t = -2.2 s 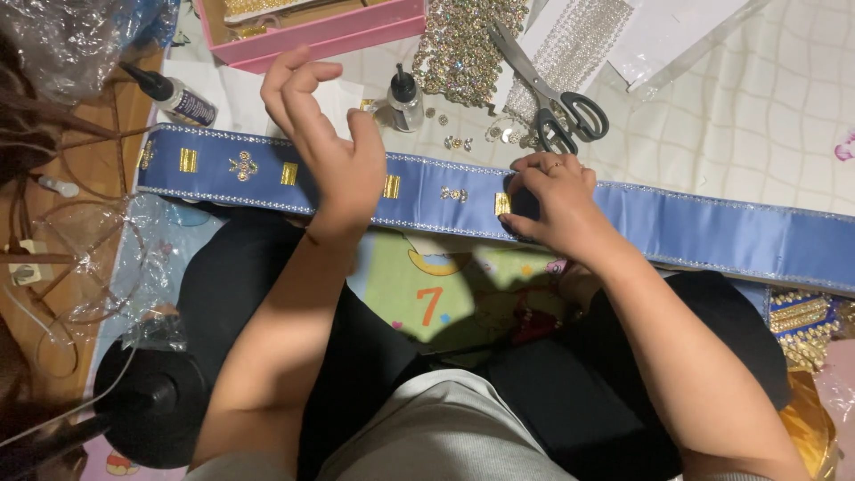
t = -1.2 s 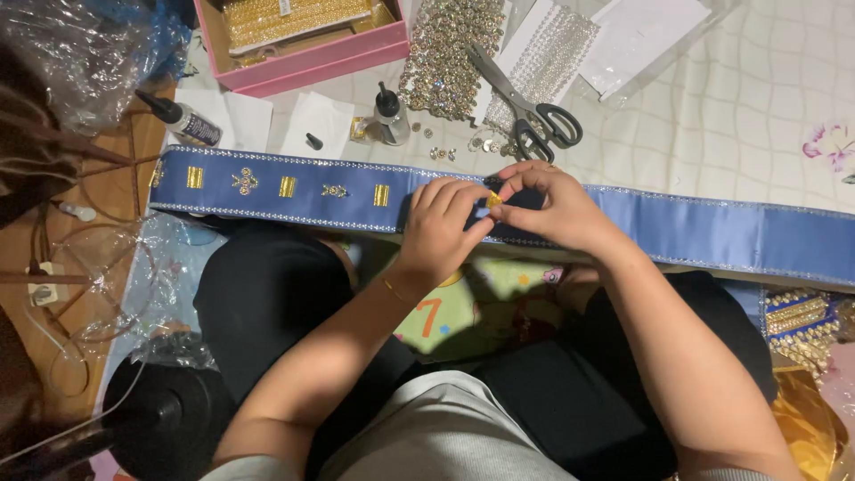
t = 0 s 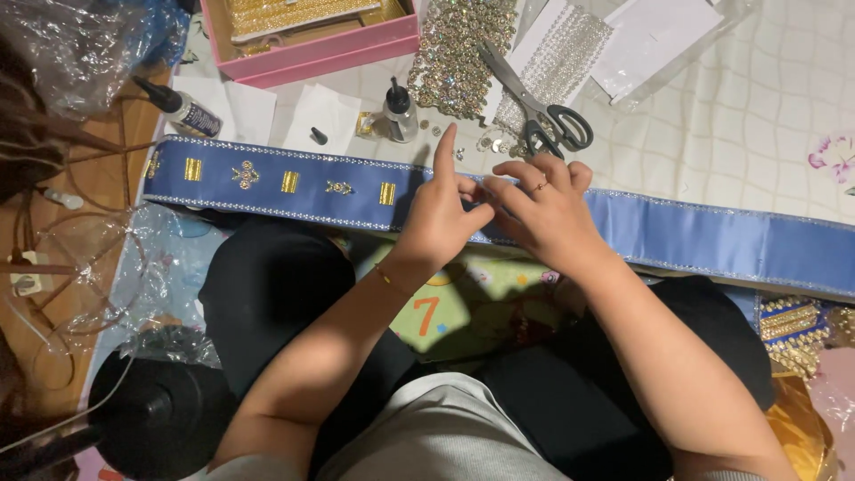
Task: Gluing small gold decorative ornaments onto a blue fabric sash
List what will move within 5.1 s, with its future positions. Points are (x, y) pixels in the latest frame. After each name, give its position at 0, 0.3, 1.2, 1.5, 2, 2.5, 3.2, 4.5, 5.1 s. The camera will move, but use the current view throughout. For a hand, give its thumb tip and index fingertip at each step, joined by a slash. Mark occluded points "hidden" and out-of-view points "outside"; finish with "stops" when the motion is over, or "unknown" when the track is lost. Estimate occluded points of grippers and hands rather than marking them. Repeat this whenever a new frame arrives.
left hand: (492, 208)/(450, 133) (491, 208)/(445, 132) (479, 263)/(487, 230) (480, 262)/(486, 229) (484, 264)/(487, 232) (484, 265)/(488, 235) (486, 272)/(496, 246) (487, 277)/(498, 253) (485, 281)/(495, 257)
right hand: (497, 206)/(484, 177) (491, 201)/(482, 188) (496, 213)/(501, 188) (491, 218)/(496, 189) (491, 220)/(497, 192) (490, 222)/(499, 190) (495, 218)/(498, 196) stops

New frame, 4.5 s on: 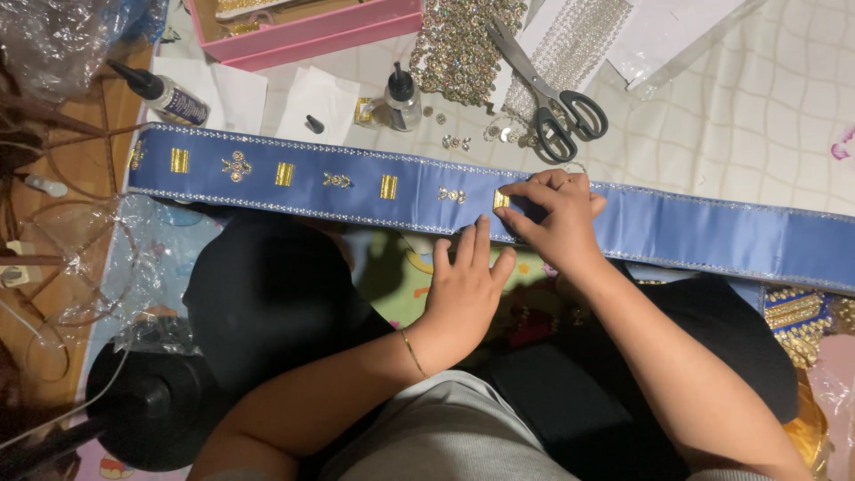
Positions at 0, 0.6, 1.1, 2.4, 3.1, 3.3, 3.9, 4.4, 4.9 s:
left hand: (492, 275)/(503, 251) (489, 279)/(500, 254) (477, 250)/(485, 236) (448, 233)/(468, 215) (473, 216)/(498, 202) (469, 212)/(495, 200) (468, 230)/(495, 200) (469, 224)/(496, 199) (475, 218)/(491, 204)
right hand: (501, 212)/(503, 191) (500, 214)/(503, 191) (514, 217)/(505, 207) (501, 215)/(501, 188) (503, 216)/(503, 195) (503, 214)/(503, 195) (512, 213)/(503, 195) (506, 219)/(503, 198) (511, 231)/(505, 200)

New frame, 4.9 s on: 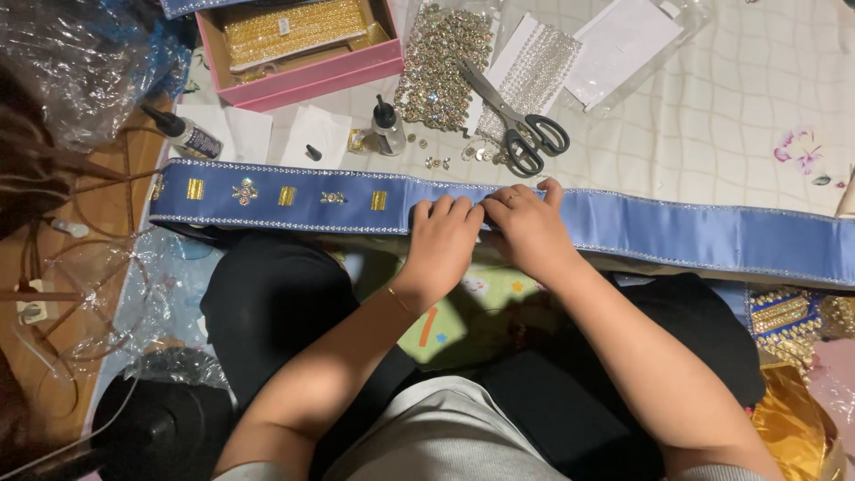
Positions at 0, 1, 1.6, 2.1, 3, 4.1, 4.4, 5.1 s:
left hand: (462, 227)/(476, 213) (473, 203)/(475, 214) (474, 206)/(474, 213) (473, 228)/(474, 211) (471, 203)/(474, 214) stops

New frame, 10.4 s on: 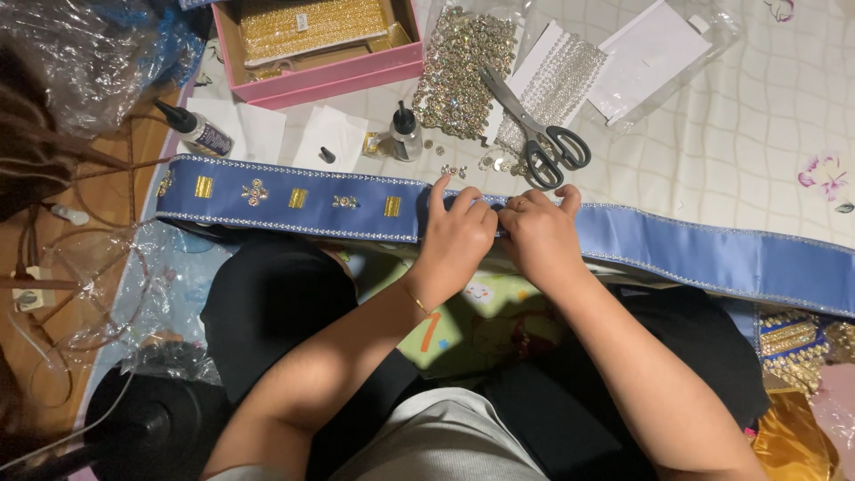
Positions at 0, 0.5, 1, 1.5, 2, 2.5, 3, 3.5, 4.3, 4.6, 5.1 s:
left hand: (483, 209)/(487, 219) (485, 211)/(488, 220) (486, 212)/(487, 220) (487, 214)/(487, 222) (482, 213)/(485, 223) (482, 214)/(487, 219) (485, 212)/(488, 220) (484, 212)/(487, 219) (485, 228)/(489, 215) (485, 229)/(488, 214) (491, 205)/(486, 220)

